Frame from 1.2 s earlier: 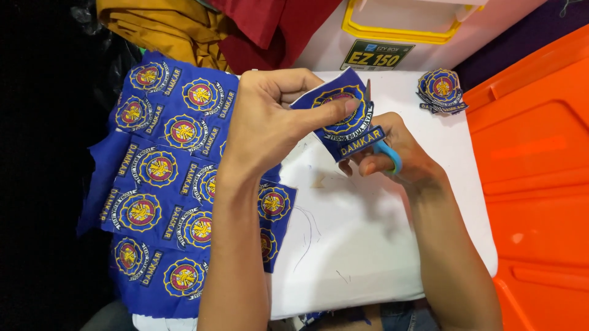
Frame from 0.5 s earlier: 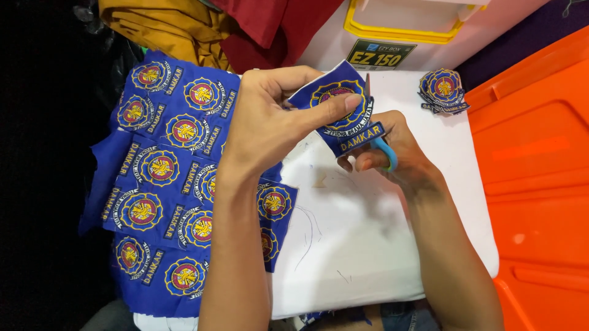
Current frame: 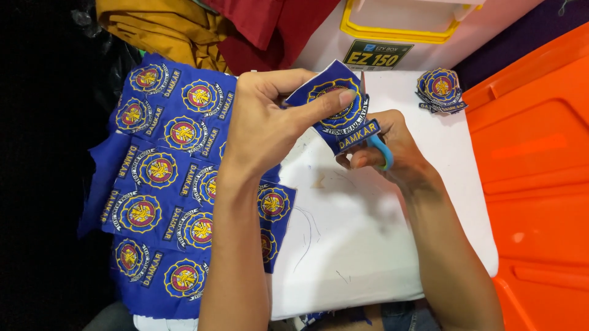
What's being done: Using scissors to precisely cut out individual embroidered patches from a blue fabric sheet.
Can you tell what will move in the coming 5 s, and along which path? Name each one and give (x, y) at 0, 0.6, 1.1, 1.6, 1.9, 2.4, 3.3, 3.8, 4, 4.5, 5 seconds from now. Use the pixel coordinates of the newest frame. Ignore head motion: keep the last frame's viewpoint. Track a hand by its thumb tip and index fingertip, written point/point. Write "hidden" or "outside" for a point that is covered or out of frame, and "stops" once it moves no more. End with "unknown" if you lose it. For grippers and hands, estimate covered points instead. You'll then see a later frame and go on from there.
square blue DAMKAR patch cutout: (334, 104) (333, 104) (335, 110) (334, 106) (335, 106) (331, 107) (325, 112) (322, 117) (321, 117) (327, 103) (321, 107)
left hand: (351, 93)/(345, 99) (349, 94)/(345, 94) (351, 100)/(343, 107) (350, 96)/(342, 106) (351, 95)/(345, 101) (348, 98)/(344, 100) (345, 104)/(341, 100) (341, 109)/(333, 113) (341, 108)/(331, 113) (345, 92)/(328, 106) (339, 98)/(332, 103)
right hand: (358, 162)/(354, 153) (354, 160)/(355, 152) (362, 165)/(361, 159) (354, 159)/(361, 156) (351, 158)/(349, 151) (349, 160)/(354, 154) (342, 165)/(351, 150) (340, 170)/(342, 145) (339, 171)/(340, 143) (341, 160)/(348, 141) (338, 165)/(349, 145)

